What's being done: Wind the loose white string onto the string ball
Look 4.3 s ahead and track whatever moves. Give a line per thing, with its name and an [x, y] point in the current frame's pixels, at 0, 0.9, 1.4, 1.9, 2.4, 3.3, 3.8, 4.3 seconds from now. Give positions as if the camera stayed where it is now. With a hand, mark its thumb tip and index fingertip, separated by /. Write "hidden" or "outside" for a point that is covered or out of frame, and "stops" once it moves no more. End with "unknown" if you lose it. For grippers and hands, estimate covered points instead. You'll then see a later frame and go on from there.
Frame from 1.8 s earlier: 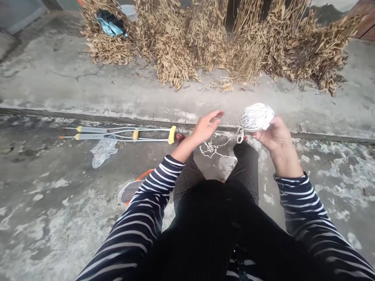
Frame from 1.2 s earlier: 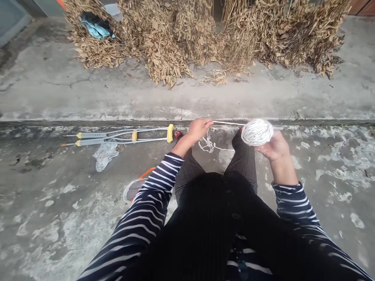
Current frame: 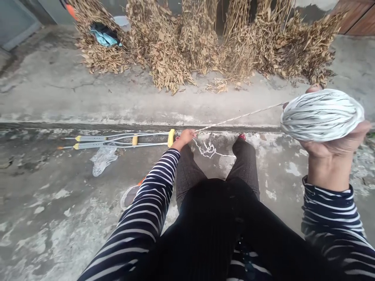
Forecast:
white string ball: [322, 115] [247, 128] [262, 116] [297, 99] [316, 97] [241, 124] [228, 142] [251, 112]
loose white string: [205, 147] [209, 148] [211, 149] [201, 149] [193, 146] [232, 144] [214, 157] [225, 151]
right hand: [356, 119]/[314, 92] [253, 134]/[241, 114] [259, 127]/[268, 107] [289, 105]/[312, 92] [300, 113]/[328, 85] [236, 131]/[247, 120] [235, 148]/[231, 132] [245, 123]/[256, 108]

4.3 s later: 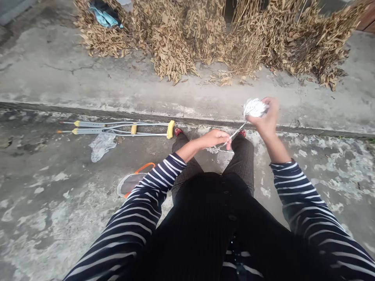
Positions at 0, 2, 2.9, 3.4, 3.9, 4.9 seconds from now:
white string ball: [255, 108] [317, 116] [231, 160] [255, 130] [265, 111] [233, 100]
loose white string: [223, 146] [202, 138] [214, 150] [214, 150] [220, 141] [206, 141]
left hand: [232, 140]/[229, 148] [200, 130]/[203, 124] [218, 144]/[217, 149] [219, 140]/[217, 146] [226, 129]/[222, 133] [213, 123]/[214, 113]
right hand: [247, 120]/[260, 104] [283, 123]/[280, 98] [241, 168]/[230, 143] [257, 138]/[257, 119] [269, 115]/[266, 107] [236, 106]/[237, 91]

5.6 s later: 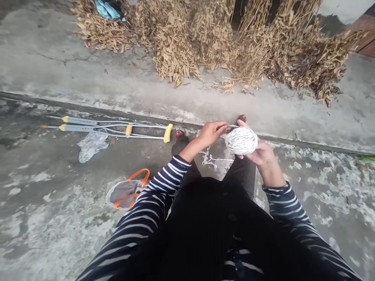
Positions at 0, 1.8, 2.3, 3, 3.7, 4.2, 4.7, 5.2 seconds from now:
white string ball: [241, 140] [258, 135] [251, 136] [254, 119] [242, 151] [291, 101] [240, 152] [258, 141]
loose white string: [209, 158] [229, 172] [218, 165] [223, 162] [217, 153] [221, 150] [214, 149] [213, 154]
left hand: [228, 128]/[227, 133] [245, 164]/[246, 171] [239, 143]/[246, 132] [229, 148]/[226, 153] [220, 131]/[215, 138] [220, 133]/[215, 139] [218, 131]/[213, 137] [214, 149]/[208, 152]
right hand: [251, 147]/[238, 122] [261, 144]/[260, 128] [254, 144]/[250, 127] [246, 126]/[257, 112] [251, 156]/[237, 139] [282, 107]/[292, 94] [247, 156]/[235, 144] [256, 148]/[255, 136]

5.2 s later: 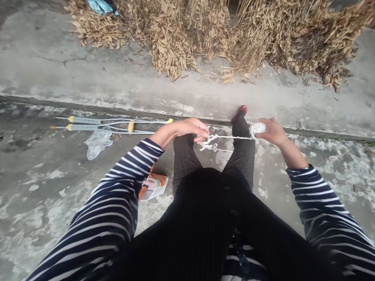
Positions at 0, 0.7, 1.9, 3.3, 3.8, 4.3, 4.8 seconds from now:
white string ball: [258, 129] [252, 113] [268, 121] [263, 122] [256, 117] [290, 81] [250, 102]
loose white string: [210, 143] [225, 147] [228, 145] [223, 150] stops
left hand: [211, 137]/[206, 140] [246, 122]/[246, 111] [219, 138]/[215, 145] [228, 127]/[229, 131] [236, 128]/[234, 132] [221, 135]/[220, 140] [247, 115]/[245, 111]
right hand: [256, 136]/[255, 124] [260, 116]/[250, 102] [268, 126]/[271, 117] [267, 129]/[258, 109] [250, 127]/[259, 108] [269, 98]/[298, 74] [247, 109]/[251, 94]

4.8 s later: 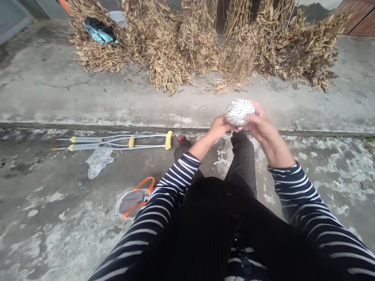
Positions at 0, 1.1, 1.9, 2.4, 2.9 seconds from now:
white string ball: [240, 112] [247, 94] outside [230, 98] [243, 105]
loose white string: [221, 158] [221, 162] [197, 144] [219, 145] [224, 151]
left hand: [241, 123]/[238, 119] [221, 137]/[218, 140] [185, 124]/[184, 127] [230, 113]/[228, 105] [222, 140]/[220, 145]
right hand: [238, 118]/[241, 104] [237, 104]/[253, 86] outside [228, 108]/[232, 88] [237, 115]/[244, 98]

